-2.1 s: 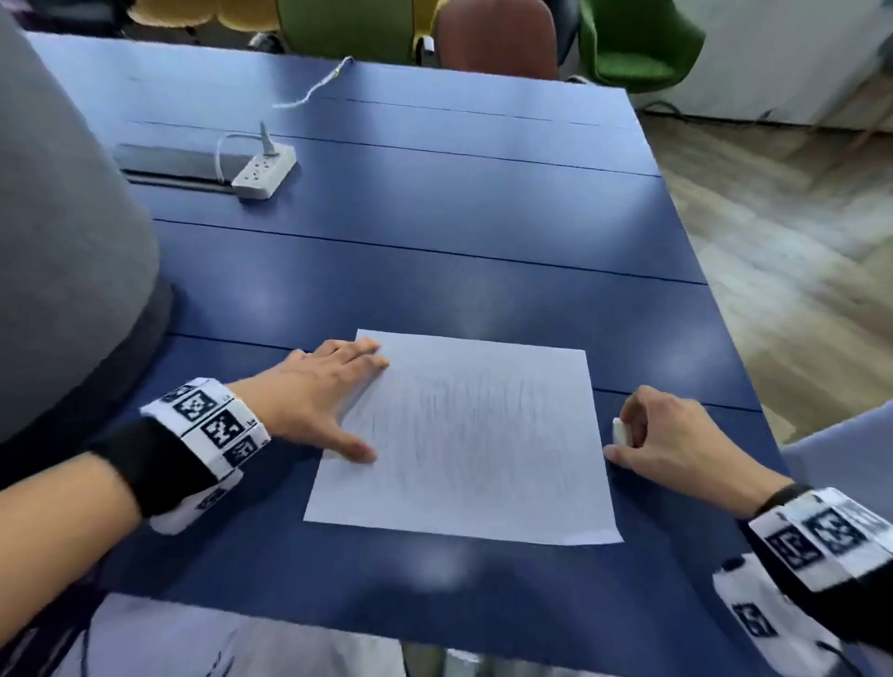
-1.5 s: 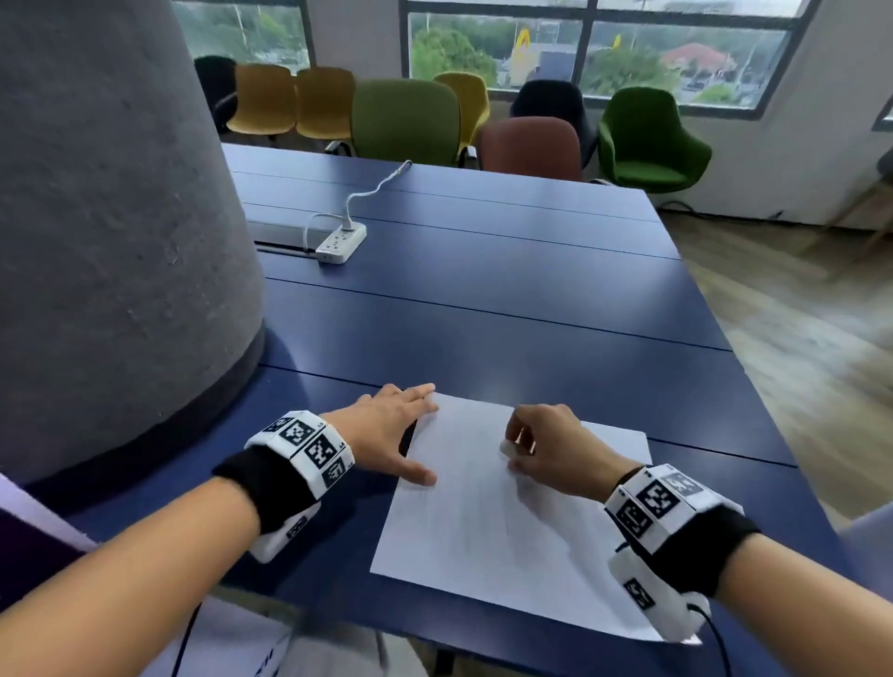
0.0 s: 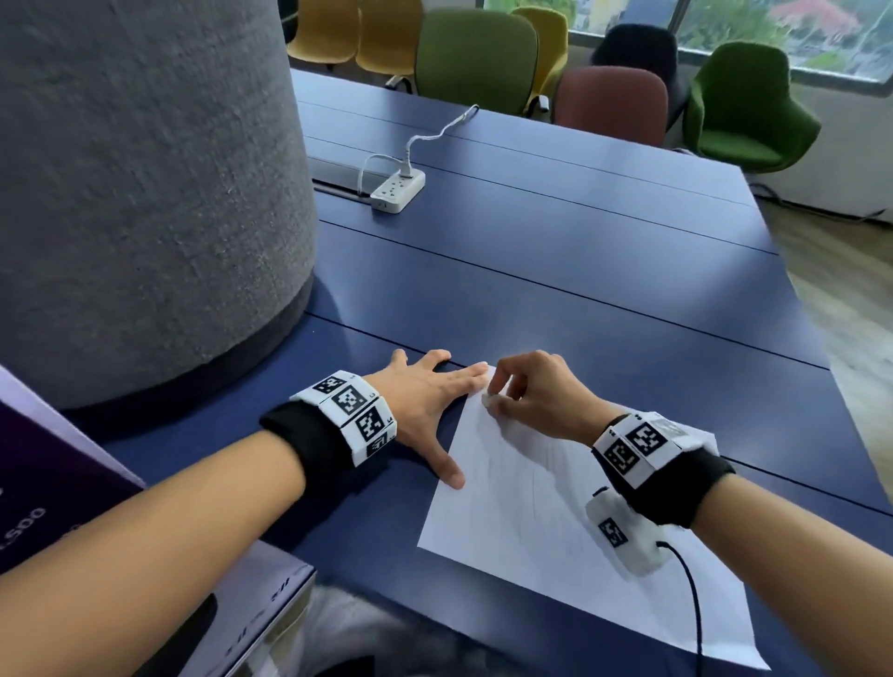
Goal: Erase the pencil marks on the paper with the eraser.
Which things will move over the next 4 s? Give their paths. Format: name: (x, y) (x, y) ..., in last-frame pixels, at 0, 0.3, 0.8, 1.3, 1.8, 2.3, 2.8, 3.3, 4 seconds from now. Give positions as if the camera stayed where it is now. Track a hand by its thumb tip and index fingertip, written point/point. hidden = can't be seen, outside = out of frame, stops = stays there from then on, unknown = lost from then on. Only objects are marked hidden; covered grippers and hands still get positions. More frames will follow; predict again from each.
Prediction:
small white eraser: (491, 402) (496, 399) (492, 410) (509, 429) (515, 459) (504, 475) (509, 471) (496, 541) (500, 505)
left hand: (462, 486)/(490, 375) (455, 491)/(489, 375) (458, 495)/(492, 378) (471, 524)/(505, 392) (475, 560)/(517, 414) (475, 556)/(520, 414) (476, 556)/(517, 412) (476, 551)/(510, 411) (468, 567)/(509, 426)
right hand: (491, 400)/(494, 400) (496, 392)/(501, 393) (493, 405)/(493, 399) (507, 427)/(510, 428) (513, 455)/(524, 463) (510, 480)/(521, 484) (510, 471)/(520, 472) (498, 542)/(498, 537) (501, 508)/(510, 505)

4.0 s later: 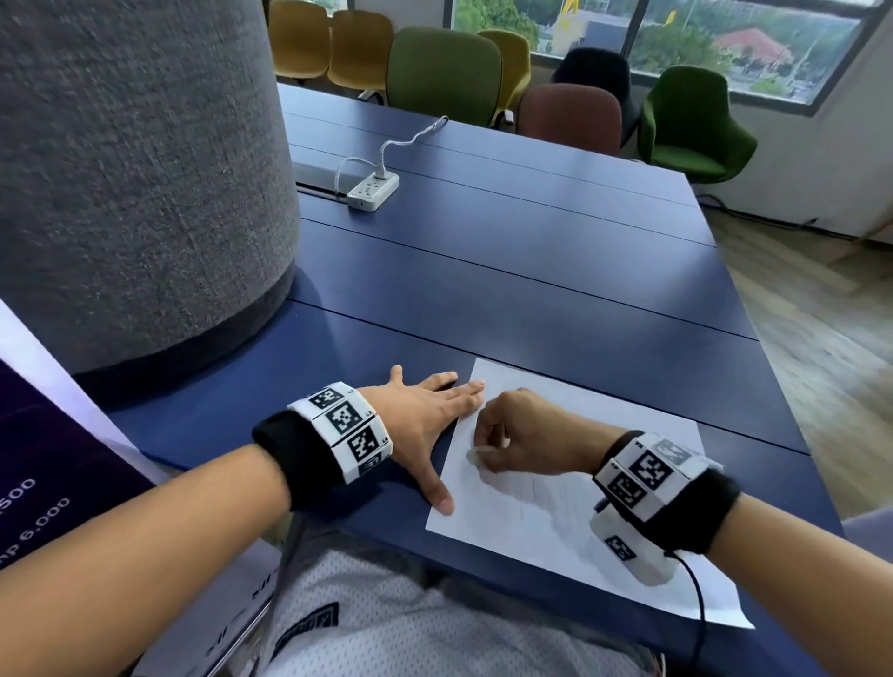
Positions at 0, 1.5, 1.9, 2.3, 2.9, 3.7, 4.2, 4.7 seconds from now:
small white eraser: (474, 455) (490, 382) (492, 378) (491, 400) (498, 384) (494, 403) (486, 392) (498, 393)
left hand: (447, 511)/(481, 391) (449, 509)/(482, 378) stops
right hand: (475, 457)/(484, 455) (492, 380)/(502, 384) (494, 381)/(505, 382) (491, 404)/(499, 402) (497, 384)/(508, 386) (497, 404)/(500, 400) (484, 394)/(489, 393) (497, 393)/(501, 394)

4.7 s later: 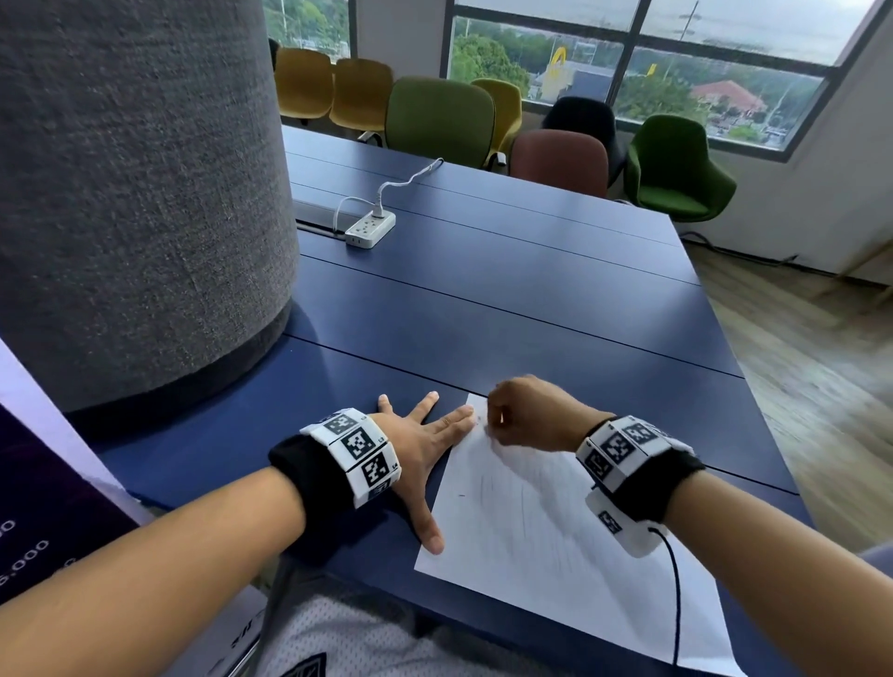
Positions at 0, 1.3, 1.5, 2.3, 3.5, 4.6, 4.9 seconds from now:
small white eraser: (490, 431) (482, 467) (478, 500) (478, 516) (479, 474) (497, 445) (497, 453)
right hand: (489, 432)/(493, 433) (483, 469)/(488, 468) (481, 504)/(486, 497) (477, 522)/(484, 517) (480, 476)/(488, 470) (496, 443)/(504, 438) (498, 452)/(502, 448)

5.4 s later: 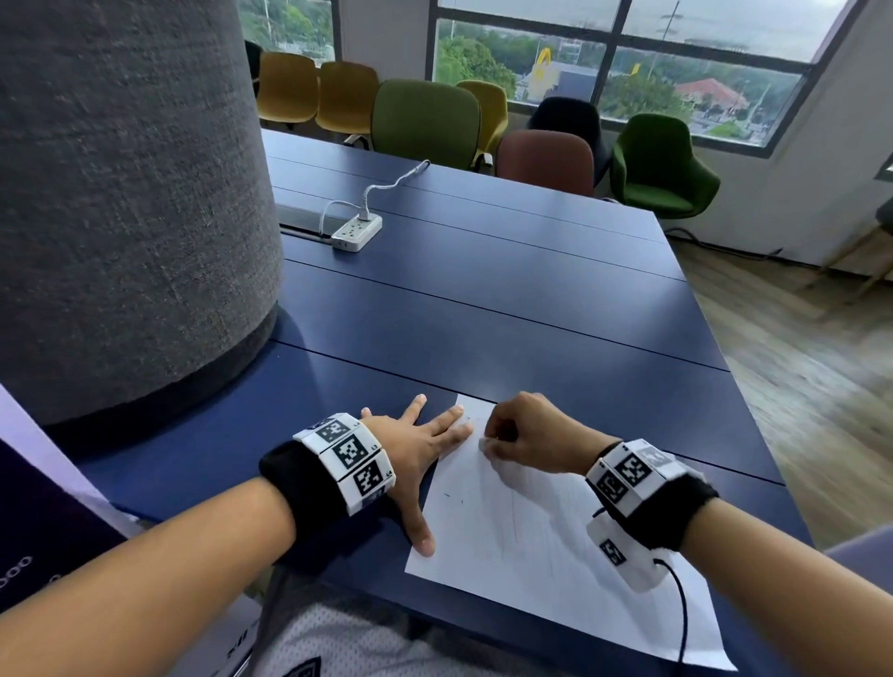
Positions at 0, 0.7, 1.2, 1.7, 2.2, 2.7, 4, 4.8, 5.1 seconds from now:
small white eraser: (486, 445) (479, 476) (491, 424) (480, 467) (475, 472) (475, 538) (483, 455) (488, 479) (492, 426)
right hand: (484, 443)/(491, 442) (479, 474)/(485, 471) (488, 423)/(497, 424) (482, 468)/(484, 465) (477, 474)/(484, 471) (475, 537)/(478, 528) (481, 456)/(486, 456) (488, 482)/(494, 479) (491, 429)/(502, 433)

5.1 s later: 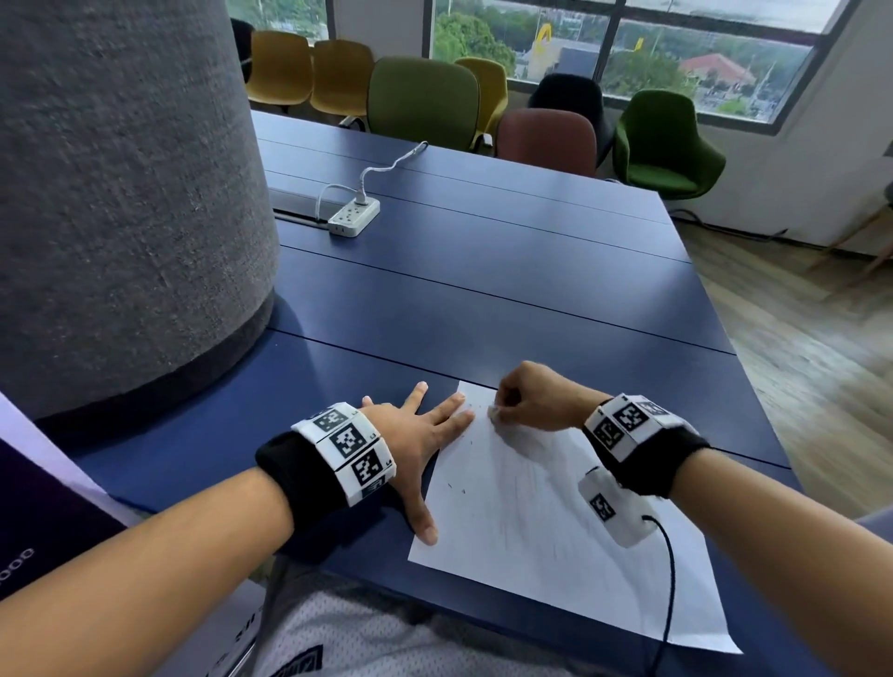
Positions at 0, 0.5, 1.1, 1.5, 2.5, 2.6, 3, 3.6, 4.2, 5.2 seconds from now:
small white eraser: (494, 413) (484, 466) (487, 507) (492, 514) (575, 534) (574, 534) (574, 537) (574, 536) (572, 536) (548, 452)
left hand: (426, 548)/(470, 412) (428, 547)/(470, 412) (427, 546)/(471, 412) (428, 549)/(469, 413) (440, 554)/(464, 416) (477, 581)/(493, 449) (477, 549)/(473, 459) (514, 584)/(516, 482) (509, 504)/(501, 430) (482, 494)/(486, 398)
right hand: (493, 416)/(505, 420) (483, 466)/(493, 465) (486, 504)/(498, 503) (495, 511)/(501, 511) (565, 545)/(577, 540) (565, 544)/(580, 538) (566, 543)/(589, 544) (566, 540)/(582, 542) (566, 541)/(583, 541) (544, 449)/(559, 459)

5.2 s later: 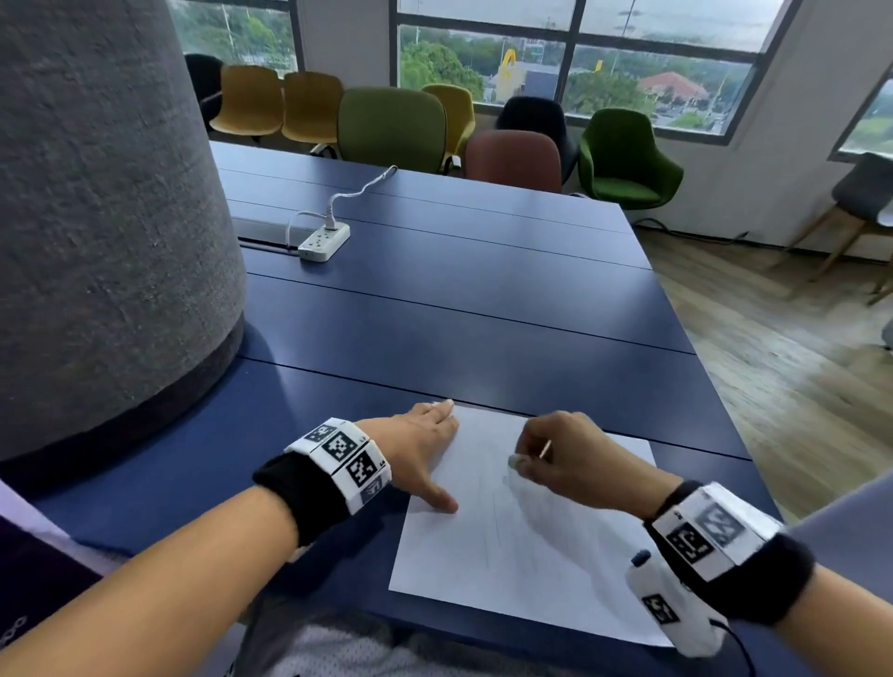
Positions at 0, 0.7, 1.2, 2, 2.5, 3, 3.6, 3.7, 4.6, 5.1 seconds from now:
small white eraser: (516, 461) (486, 427) (481, 451) (479, 451) (479, 447) (485, 465) (483, 439) (483, 431) (491, 427) (483, 463)
left hand: (456, 507)/(457, 412) (446, 530)/(458, 406) (445, 534)/(463, 416) (443, 539)/(463, 411) stops
right hand: (513, 458)/(527, 467) (482, 429)/(488, 426) (484, 452)/(486, 451) (479, 455)/(485, 453) (479, 449)/(485, 447) (488, 470)/(488, 463) (483, 441)/(488, 440) (484, 431)/(490, 431) (496, 430)/(497, 430) (485, 464)/(484, 462)

